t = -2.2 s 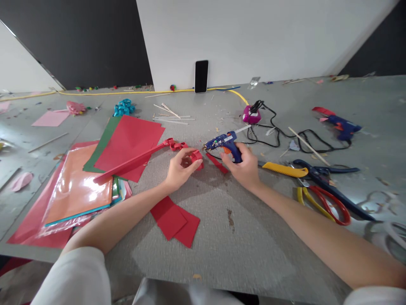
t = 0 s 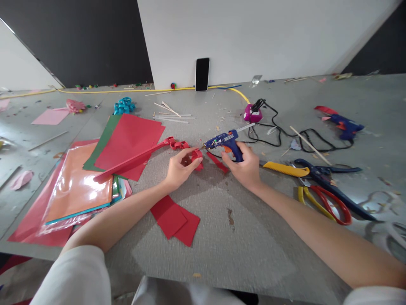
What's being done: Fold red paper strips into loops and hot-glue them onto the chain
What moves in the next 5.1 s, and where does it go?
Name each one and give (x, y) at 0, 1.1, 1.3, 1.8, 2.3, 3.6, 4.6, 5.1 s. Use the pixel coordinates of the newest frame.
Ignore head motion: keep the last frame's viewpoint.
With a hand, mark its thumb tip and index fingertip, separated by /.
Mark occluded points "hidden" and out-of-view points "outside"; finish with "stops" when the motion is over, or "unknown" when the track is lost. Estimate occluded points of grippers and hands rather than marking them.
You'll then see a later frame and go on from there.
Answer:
left hand: (201, 158)/(197, 150) (201, 158)/(198, 150) (201, 158)/(198, 150) (201, 159)/(197, 150) (201, 158)/(196, 150) (204, 163)/(199, 155) (212, 181)/(210, 168) (206, 172)/(210, 170)
right hand: (221, 152)/(227, 148) (224, 152)/(226, 149) (224, 152)/(226, 149) (224, 151)/(227, 149) (224, 151)/(227, 150) (225, 149)/(233, 138) (214, 170)/(213, 169) (213, 169)/(212, 170)

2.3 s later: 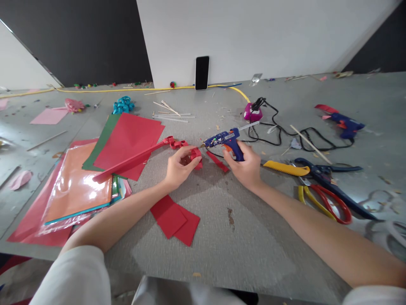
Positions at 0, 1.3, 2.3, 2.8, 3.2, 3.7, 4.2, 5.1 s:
left hand: (201, 157)/(196, 149) (204, 162)/(198, 154) (212, 180)/(210, 167) (206, 172)/(210, 169) (206, 172)/(209, 170) stops
right hand: (224, 150)/(227, 149) (225, 148)/(233, 138) (214, 169)/(213, 168) (213, 169)/(212, 169) (213, 170)/(212, 169) (212, 170)/(210, 171) (212, 171)/(211, 172) (211, 170)/(210, 165)

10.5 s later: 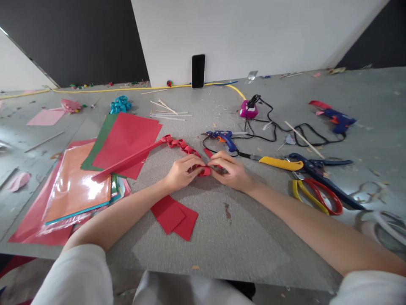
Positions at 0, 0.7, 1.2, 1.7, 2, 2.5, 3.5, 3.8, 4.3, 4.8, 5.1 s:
right hand: (209, 169)/(206, 168) (208, 170)/(207, 169) (209, 171)/(207, 170) (210, 170)/(208, 171) (209, 171)/(208, 172) (208, 172)/(208, 173) (220, 150)/(218, 154) (213, 162)/(207, 157) (209, 171)/(205, 170) stops

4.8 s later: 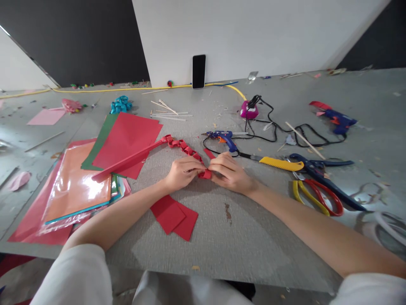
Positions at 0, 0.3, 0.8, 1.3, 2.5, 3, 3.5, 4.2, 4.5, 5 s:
left hand: (203, 168)/(206, 170) (204, 167)/(205, 168) (203, 167)/(205, 169) (203, 166)/(206, 166) (202, 166)/(207, 165) (202, 165)/(206, 164) (203, 167)/(206, 166) (192, 152)/(193, 153) (194, 151)/(192, 150) (196, 152)/(190, 155)
right hand: (208, 174)/(206, 172) (209, 171)/(206, 169) (209, 171)/(205, 170) (211, 168)/(207, 167) (212, 168)/(207, 165) (212, 168)/(208, 168) (210, 169)/(206, 167) (210, 158)/(213, 159) (218, 155)/(214, 154) (216, 161)/(212, 158)

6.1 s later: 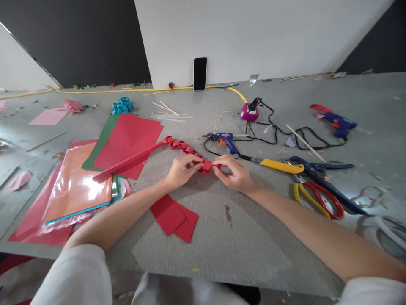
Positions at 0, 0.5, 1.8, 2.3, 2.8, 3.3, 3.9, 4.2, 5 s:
blue hot glue gun with orange trigger: (224, 137) (224, 137) (224, 137) (224, 137) (224, 137) (224, 137) (224, 137) (224, 138) (232, 128)
short red paper strip: (212, 164) (212, 163) (204, 168) (204, 163) (204, 166) (204, 165) (205, 159) (201, 156) (200, 156)
left hand: (203, 163)/(203, 163) (200, 161)/(203, 161) (202, 160)/(201, 164) (199, 161)/(203, 163) (200, 166)/(213, 156) (199, 161)/(203, 148) (205, 165)/(204, 164) (200, 157)/(199, 158) (200, 157)/(198, 159)
right hand: (215, 168)/(212, 167) (214, 163)/(209, 162) (208, 172)/(203, 172) (207, 163)/(207, 169) (206, 166)/(206, 171) (208, 165)/(207, 168) (211, 163)/(209, 164) (227, 142)/(231, 139) (230, 142)/(230, 139)

